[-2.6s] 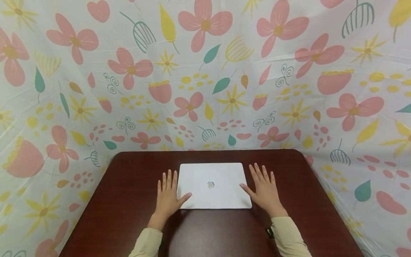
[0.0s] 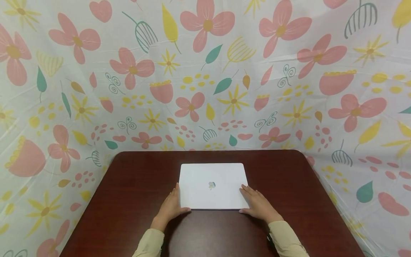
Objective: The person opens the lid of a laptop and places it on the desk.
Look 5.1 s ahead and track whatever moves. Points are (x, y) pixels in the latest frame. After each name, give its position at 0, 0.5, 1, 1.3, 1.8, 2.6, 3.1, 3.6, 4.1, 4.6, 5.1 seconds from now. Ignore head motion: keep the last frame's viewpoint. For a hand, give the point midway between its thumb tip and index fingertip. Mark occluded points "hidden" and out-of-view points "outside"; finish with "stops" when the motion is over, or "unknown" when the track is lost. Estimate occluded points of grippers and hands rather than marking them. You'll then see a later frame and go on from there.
right hand: (247, 200) (247, 201) (247, 201) (248, 201) (250, 203) (253, 200) (253, 197) (254, 192) (253, 184) (255, 177) (255, 167)

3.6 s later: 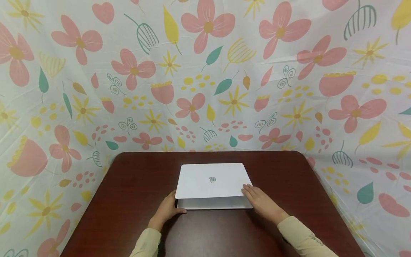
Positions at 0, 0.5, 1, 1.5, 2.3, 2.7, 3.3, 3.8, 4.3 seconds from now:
silver Apple laptop: (214, 186) (214, 186) (214, 185) (214, 184) (214, 178) (214, 176) (214, 173) stops
right hand: (254, 193) (253, 185) (255, 178) (255, 168) (250, 149) (249, 141) (249, 132) stops

